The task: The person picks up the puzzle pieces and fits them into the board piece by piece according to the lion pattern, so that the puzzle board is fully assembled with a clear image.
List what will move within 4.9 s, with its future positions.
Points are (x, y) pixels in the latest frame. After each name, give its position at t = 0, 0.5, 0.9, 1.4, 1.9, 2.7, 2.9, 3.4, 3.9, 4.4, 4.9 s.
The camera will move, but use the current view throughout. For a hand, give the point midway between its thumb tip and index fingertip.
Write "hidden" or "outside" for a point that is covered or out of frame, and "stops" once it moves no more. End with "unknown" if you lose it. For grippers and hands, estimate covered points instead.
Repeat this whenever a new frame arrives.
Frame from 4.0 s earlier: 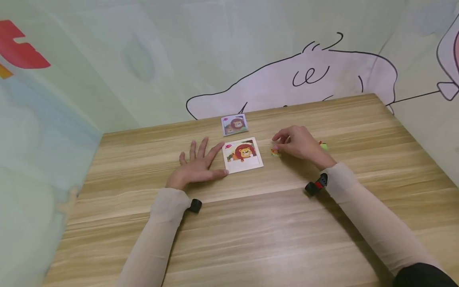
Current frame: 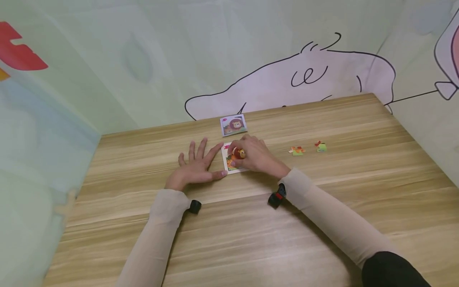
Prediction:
right hand: (222, 159) (222, 157) (223, 155) (240, 146) (259, 142) (280, 146) (284, 147) (286, 150) (290, 147) (289, 143) (282, 143)

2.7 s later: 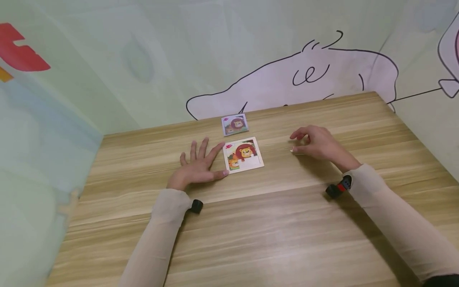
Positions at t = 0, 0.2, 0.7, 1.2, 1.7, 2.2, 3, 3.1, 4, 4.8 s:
orange, green and white puzzle piece: (298, 149) (297, 149) (298, 150) (299, 149) (298, 145) (292, 145) (282, 144) (280, 144) (266, 150) (254, 154)
right hand: (282, 145) (286, 146) (288, 149) (291, 146) (290, 142) (284, 143) (275, 142) (274, 142) (259, 148) (246, 153)

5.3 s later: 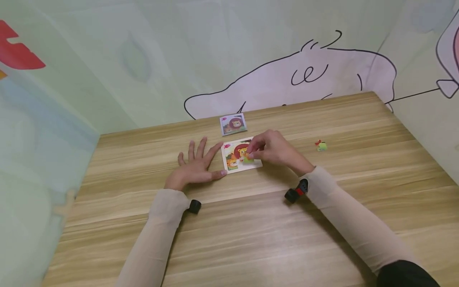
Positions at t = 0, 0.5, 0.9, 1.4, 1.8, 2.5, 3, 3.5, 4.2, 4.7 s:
right hand: (240, 156) (236, 159) (235, 160) (234, 160) (234, 161) (242, 151) (268, 144) (294, 142) (309, 143) (310, 144)

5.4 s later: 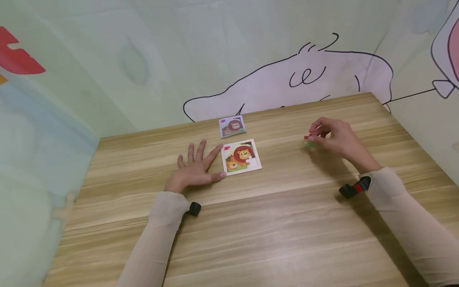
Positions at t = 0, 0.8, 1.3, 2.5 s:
green and red puzzle piece: (310, 141) (279, 146) (262, 152) (252, 161)
right hand: (300, 136) (270, 142) (254, 149) (242, 157)

